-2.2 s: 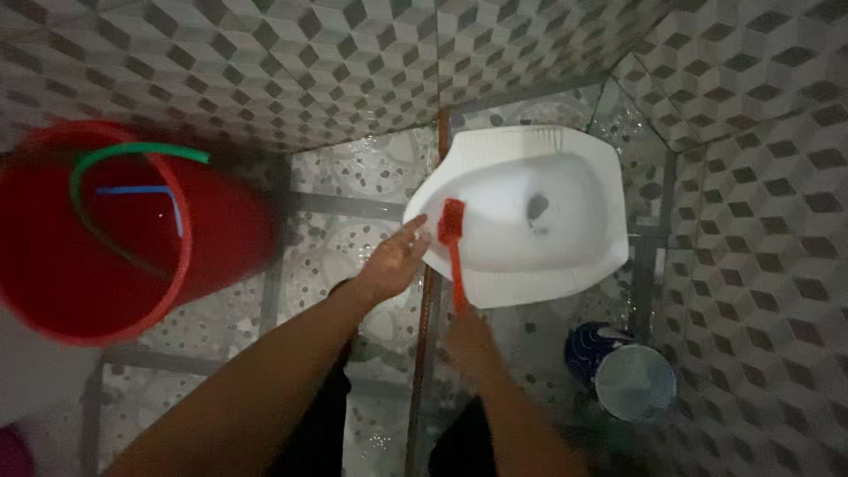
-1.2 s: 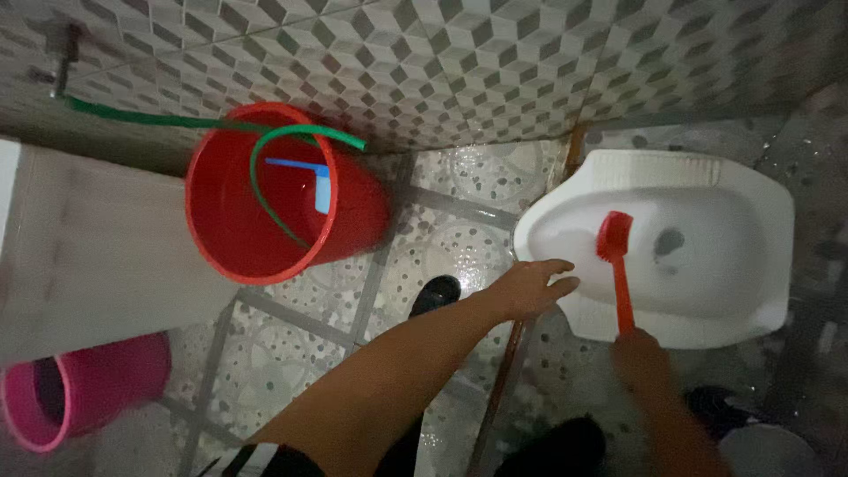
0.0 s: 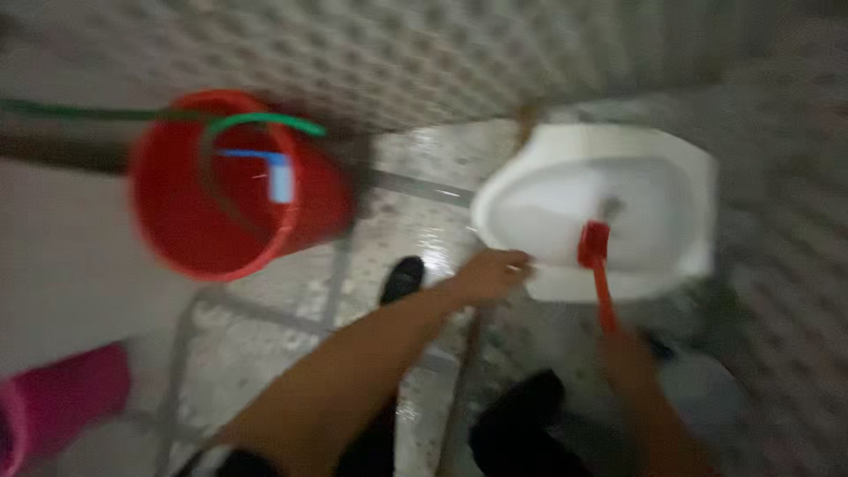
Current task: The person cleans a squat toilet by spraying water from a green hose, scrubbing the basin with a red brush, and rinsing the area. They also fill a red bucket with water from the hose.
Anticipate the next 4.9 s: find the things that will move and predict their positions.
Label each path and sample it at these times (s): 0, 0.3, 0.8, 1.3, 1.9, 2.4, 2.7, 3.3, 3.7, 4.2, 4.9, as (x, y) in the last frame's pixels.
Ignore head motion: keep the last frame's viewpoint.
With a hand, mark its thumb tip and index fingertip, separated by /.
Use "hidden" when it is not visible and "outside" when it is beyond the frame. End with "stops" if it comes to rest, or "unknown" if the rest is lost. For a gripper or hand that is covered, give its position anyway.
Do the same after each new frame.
red scrub brush: (600, 276) (681, 343) (680, 412) (693, 441) stops
green hose: (209, 152) (209, 152) (209, 152) (209, 152) (209, 152) (209, 152) (209, 152) (209, 152) (209, 152) (241, 116) (24, 186)
left hand: (534, 273)/(531, 260) (526, 293)/(518, 279) (540, 327)/(536, 310) (526, 286)/(523, 264) (341, 242)/(363, 195) outside outside outside outside/(11, 57) (81, 66)/(89, 49) (21, 62)/(27, 32)
right hand: (597, 328)/(602, 343) (677, 433)/(678, 458) (702, 458)/outside (635, 450)/(653, 449) outside unknown

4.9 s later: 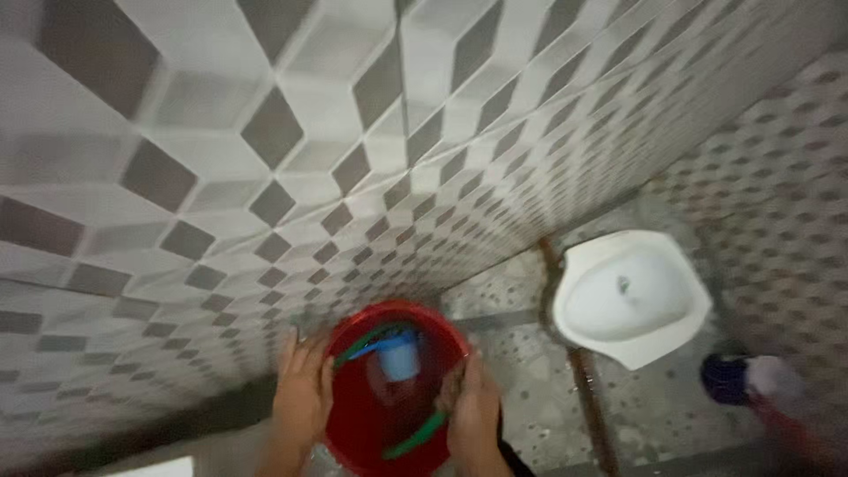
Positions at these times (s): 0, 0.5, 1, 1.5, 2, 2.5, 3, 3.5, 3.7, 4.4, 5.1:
green hose: (411, 441) outside outside outside outside outside outside outside outside outside outside
left hand: (328, 356)/(324, 333) (549, 351)/(532, 314) (563, 397)/(543, 366) (334, 378)/(329, 360) (323, 371)/(320, 361) (313, 378)/(310, 377) (312, 377)/(307, 380) (311, 370)/(307, 374) (309, 372)/(306, 374) (313, 386)/(307, 380) (314, 373)/(307, 372)
right hand: (482, 349)/(460, 368) (845, 425)/(768, 470) outside (843, 409)/(789, 404) outside outside outside/(820, 380) outside/(844, 388) outside outside outside

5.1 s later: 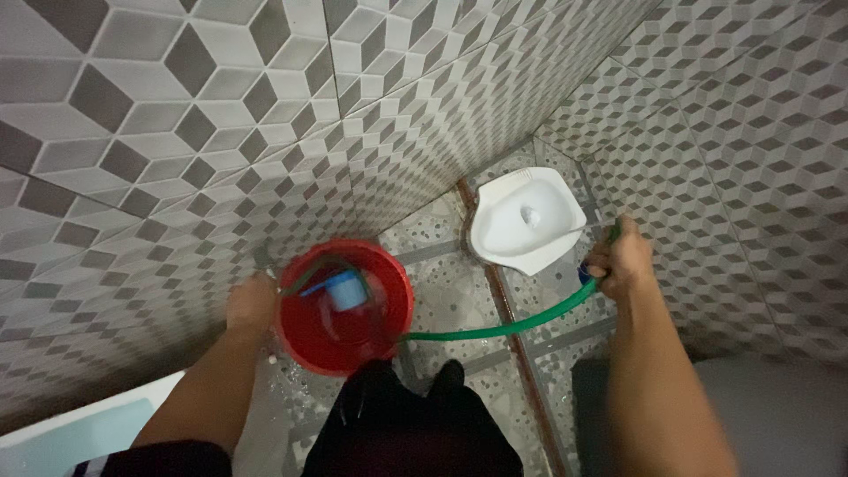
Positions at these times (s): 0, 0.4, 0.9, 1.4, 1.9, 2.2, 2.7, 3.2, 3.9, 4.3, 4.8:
green hose: (457, 335) (458, 334) (503, 312) (592, 225) (585, 295) (538, 351) (583, 346) (635, 319) (566, 363) (571, 364) (573, 368)
left hand: (268, 286)/(262, 288) (269, 286)/(264, 284) (506, 326)/(494, 281) (596, 246)/(575, 249) (582, 314)/(563, 305) (583, 284)/(572, 270) (662, 161)/(643, 137) (625, 193)/(616, 174) (585, 186)/(587, 166) (578, 185)/(578, 166) (574, 182)/(573, 166)
right hand: (625, 217)/(612, 236) (624, 217)/(613, 236) (689, 165)/(663, 187) (605, 212)/(608, 205) (689, 206)/(666, 213) (707, 201)/(685, 201) (697, 228)/(685, 230) (694, 228)/(684, 227) (703, 229)/(687, 229) (702, 232)/(684, 232) (691, 231)/(674, 234)

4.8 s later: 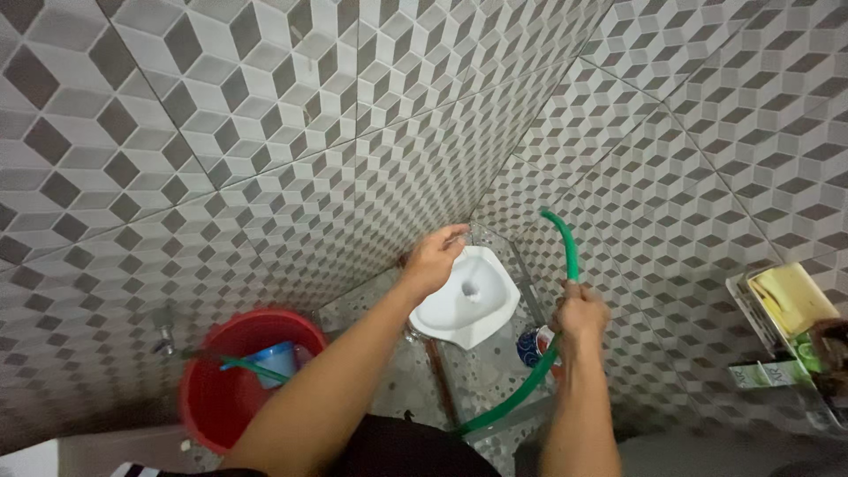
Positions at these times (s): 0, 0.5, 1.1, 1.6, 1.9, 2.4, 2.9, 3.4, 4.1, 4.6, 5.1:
green hose: (488, 419) (486, 419) (486, 416) (486, 416) (492, 421) (488, 427) (489, 429) (543, 396) (496, 424) (477, 417) (486, 418)
left hand: (463, 240)/(466, 228) (462, 239)/(466, 227) (461, 240)/(464, 228) (461, 241)/(463, 230) (460, 242)/(463, 229) (457, 244)/(461, 230) (465, 250)/(462, 235) (476, 254)/(467, 238) (477, 266)/(470, 251) (484, 275)/(479, 258) (482, 275)/(480, 262)
right hand: (571, 281)/(560, 284) (565, 278)/(555, 283) (564, 276)/(552, 279) (560, 276)/(549, 280) (554, 283)/(543, 287) (553, 290)/(549, 297) (559, 301)/(557, 300) (569, 308)/(561, 311) (553, 291)/(550, 305) (547, 278)/(543, 287) (552, 289)/(549, 294)

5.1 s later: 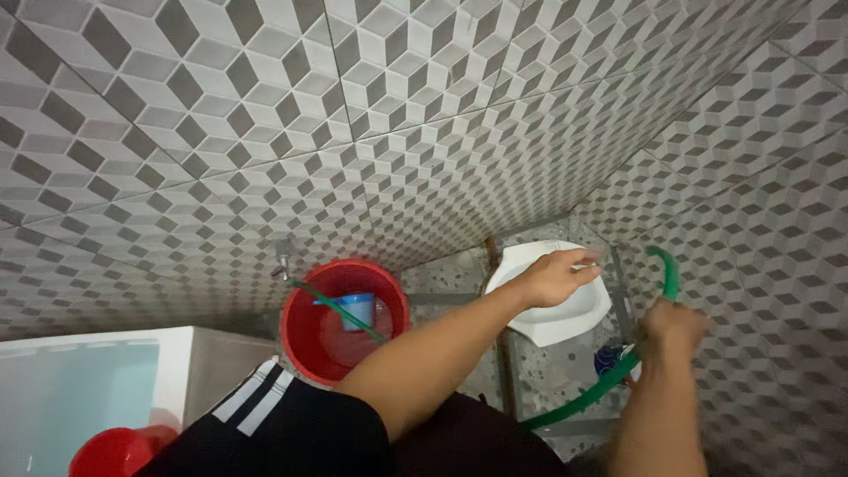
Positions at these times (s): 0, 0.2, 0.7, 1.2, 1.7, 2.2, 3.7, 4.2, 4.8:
green hose: (556, 415) (562, 419) (564, 421) (563, 429) (561, 430) (567, 434) stops
left hand: (597, 271)/(595, 257) (596, 269)/(595, 256) (589, 263)/(590, 251) (581, 257)/(584, 247) (582, 259)/(584, 249) (585, 258)/(588, 249) (573, 250)/(575, 240) (564, 240)/(568, 231) (562, 242)/(565, 234)
right hand: (666, 304)/(660, 309) (666, 308)/(661, 312) (663, 319)/(664, 322) (661, 322)/(659, 326) (661, 321)/(653, 325) (657, 325)/(647, 328) (638, 319)/(631, 322) (615, 304)/(607, 312) (611, 306)/(602, 312)

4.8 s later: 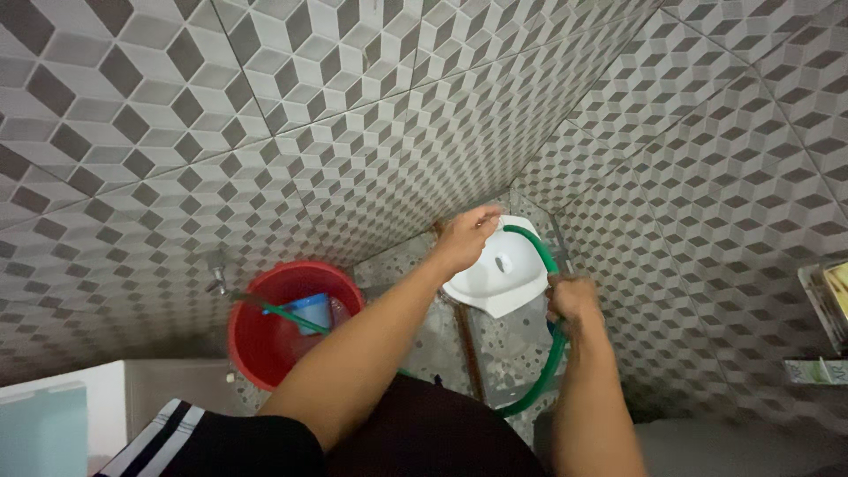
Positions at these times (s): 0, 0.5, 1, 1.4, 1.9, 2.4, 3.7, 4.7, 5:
green hose: (526, 400) (520, 395) (523, 387) (527, 376) (554, 354) (529, 377) (525, 390) (532, 383) (557, 354)
left hand: (496, 220)/(499, 212) (501, 221)/(502, 212) (501, 227)/(500, 215) (505, 234)/(503, 222) (507, 234)/(505, 224) (502, 233)/(502, 224) (493, 227)/(497, 219) (497, 229)/(499, 220) (501, 229)/(502, 219)
right hand: (550, 274)/(543, 281) (561, 272)/(558, 275) (571, 267)/(576, 270) (579, 257)/(591, 252) (589, 261)/(593, 259) (580, 260)/(585, 263) (582, 279)/(587, 282) (585, 271)/(596, 279) (587, 267)/(593, 272)

